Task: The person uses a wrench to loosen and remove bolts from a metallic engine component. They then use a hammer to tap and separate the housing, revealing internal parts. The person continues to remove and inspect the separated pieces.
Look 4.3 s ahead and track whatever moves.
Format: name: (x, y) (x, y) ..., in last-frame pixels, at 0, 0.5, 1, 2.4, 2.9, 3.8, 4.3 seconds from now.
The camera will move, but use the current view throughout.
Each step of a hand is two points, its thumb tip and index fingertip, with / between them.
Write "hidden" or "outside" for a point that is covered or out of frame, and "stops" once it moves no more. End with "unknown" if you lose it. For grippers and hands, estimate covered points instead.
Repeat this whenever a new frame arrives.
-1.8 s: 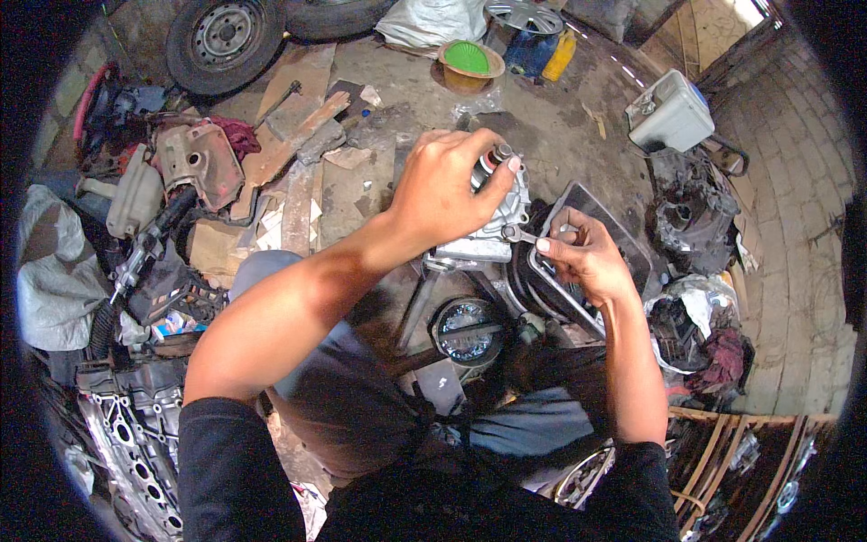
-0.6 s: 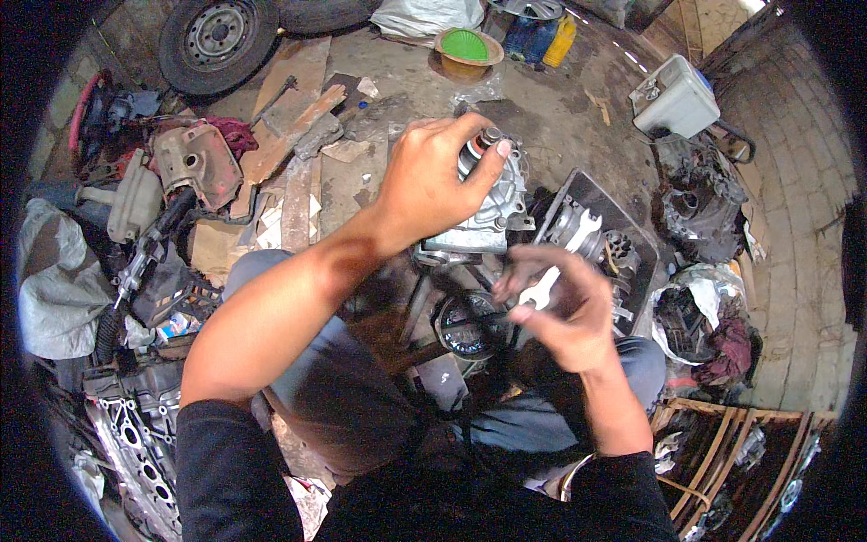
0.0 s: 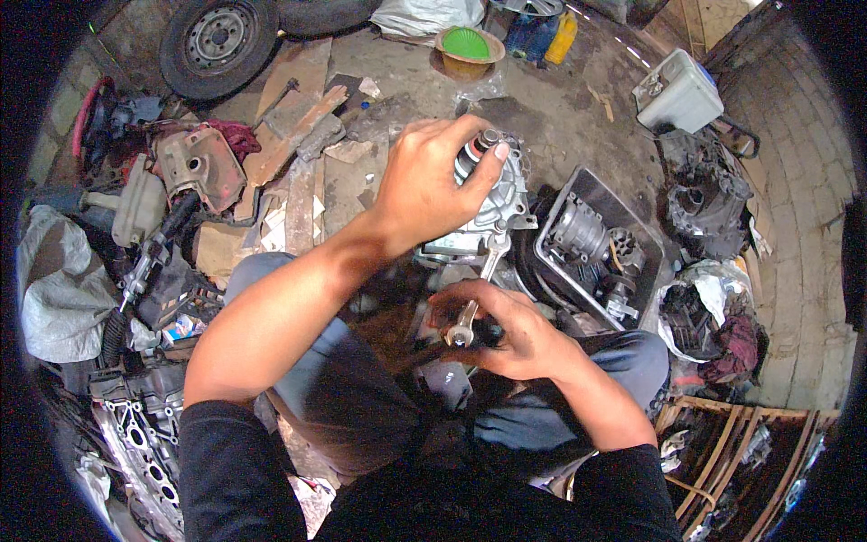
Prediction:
silver combination wrench: (480, 290) (482, 271) (490, 273) (534, 201) (515, 180) (554, 216) (528, 216)
silver engine component with shaft: (475, 207) (476, 208) (477, 208) (474, 208) (471, 201) (467, 181) (463, 181)
left hand: (501, 153)/(485, 135) (501, 153)/(487, 136) (498, 150)/(491, 136) (499, 154)/(485, 137) (501, 147)/(486, 133) (491, 109)/(463, 92) (494, 117)/(462, 86)
right hand: (460, 359)/(437, 296) (439, 328)/(436, 279) (466, 323)/(460, 275) (558, 188)/(548, 168) (528, 153)/(527, 138) (555, 235)/(558, 219) (527, 242)/(532, 221)

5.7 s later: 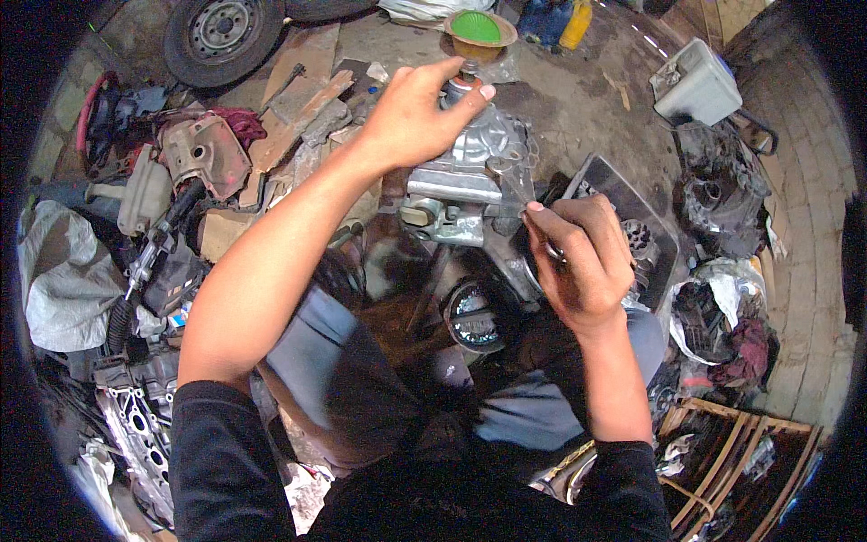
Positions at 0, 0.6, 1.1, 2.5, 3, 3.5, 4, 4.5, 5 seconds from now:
silver combination wrench: (527, 206) (549, 162) (538, 192) (545, 186) (534, 194) (549, 175) (543, 191) (536, 193) (549, 178)
right hand: (534, 232)/(538, 209) (570, 188)/(572, 169) (553, 214)/(562, 197) (569, 213)/(572, 190) (550, 222)/(553, 200) (576, 193)/(584, 178) (569, 222)/(570, 199) (556, 226)/(556, 200) (582, 197)/(590, 183)

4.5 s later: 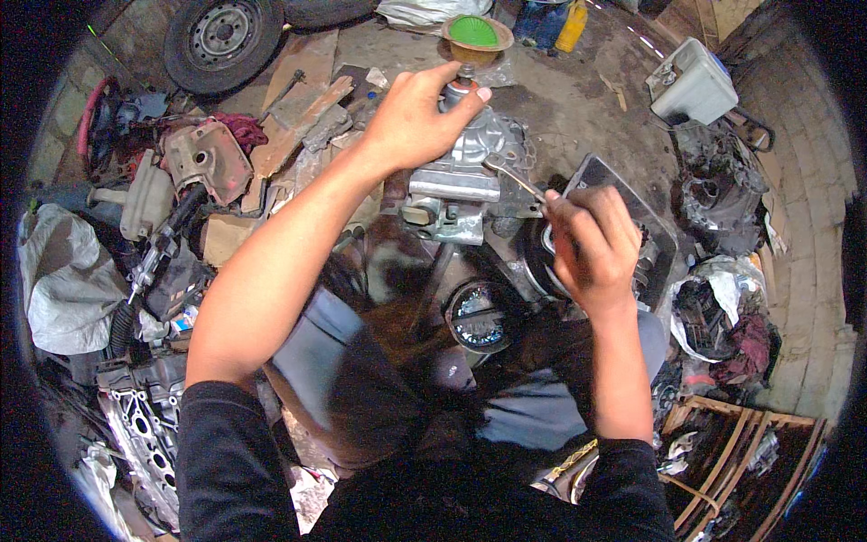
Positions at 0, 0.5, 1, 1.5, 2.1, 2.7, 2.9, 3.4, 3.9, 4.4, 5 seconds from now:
silver combination wrench: (532, 192) (545, 177) (534, 197) (538, 170) (552, 185) (521, 199) (535, 183) (557, 175) (523, 198) (536, 167) (545, 181)
right hand: (553, 224)/(551, 198) (577, 195)/(584, 181) (555, 228)/(557, 204) (567, 193)/(562, 169) (575, 206)/(582, 188) (536, 228)/(536, 208) (557, 205)/(558, 185) (566, 192)/(572, 175) (539, 233)/(535, 206) (561, 189)/(557, 165) (568, 202)/(566, 179)

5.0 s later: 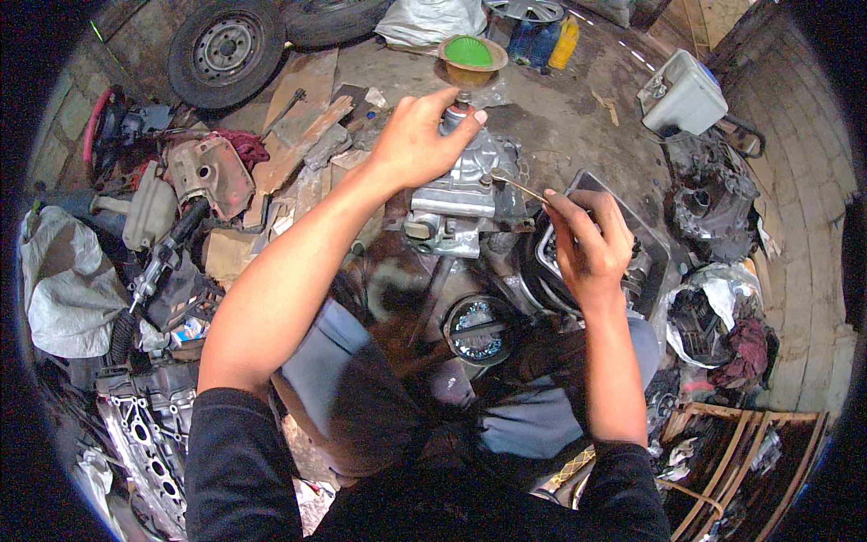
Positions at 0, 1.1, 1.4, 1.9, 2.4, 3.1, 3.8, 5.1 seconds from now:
silver combination wrench: (536, 196) (536, 167) (530, 192) (522, 204) (527, 182) (532, 202) (527, 185) (562, 162)
right hand: (559, 215)/(556, 193) (554, 196)/(552, 174) (558, 217)/(550, 188) (550, 244)/(532, 202) (554, 210)/(542, 176) (549, 226)/(551, 200) (549, 204)/(548, 186) (568, 186)/(571, 167)

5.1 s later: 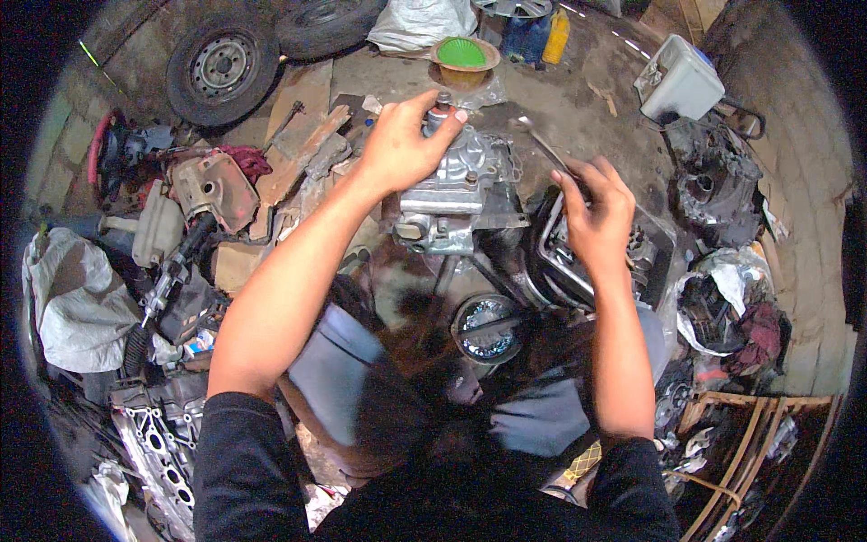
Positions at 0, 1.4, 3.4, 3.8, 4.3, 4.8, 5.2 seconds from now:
silver combination wrench: (551, 154) (474, 223) (491, 219) (484, 223) (487, 222) (534, 181) (539, 195)
right hand: (559, 178)/(561, 159) (475, 277)/(469, 243) (485, 267)/(498, 230) (473, 273)/(488, 236) (492, 254)/(499, 233) (557, 213)/(543, 200) (572, 221)/(560, 220)

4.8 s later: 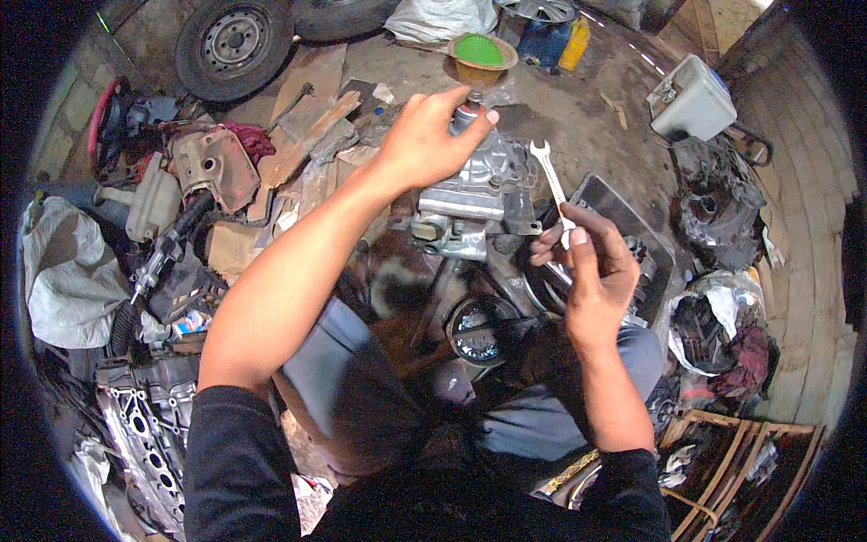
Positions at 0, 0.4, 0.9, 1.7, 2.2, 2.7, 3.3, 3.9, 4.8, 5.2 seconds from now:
silver combination wrench: (557, 192) (562, 208) (540, 220) (545, 190) (524, 164) (510, 151) (576, 189) (444, 144) (446, 149) (449, 176)
left hand: (502, 123)/(469, 95) (498, 125)/(471, 108) (498, 125)/(475, 109) (501, 126)/(474, 101) (502, 127)/(476, 108) (502, 120)/(479, 107) (485, 116)/(469, 108) (471, 157)/(464, 163) (460, 171)/(476, 153) (459, 189)/(475, 171)
right hand: (577, 227)/(563, 212) (594, 238)/(579, 235) (575, 251)/(560, 248) (576, 181)/(568, 181) (531, 132)/(533, 124) (512, 115)/(519, 104) (572, 188)/(568, 185) (506, 224)/(514, 214) (543, 215)/(539, 212) (536, 217)/(533, 213)

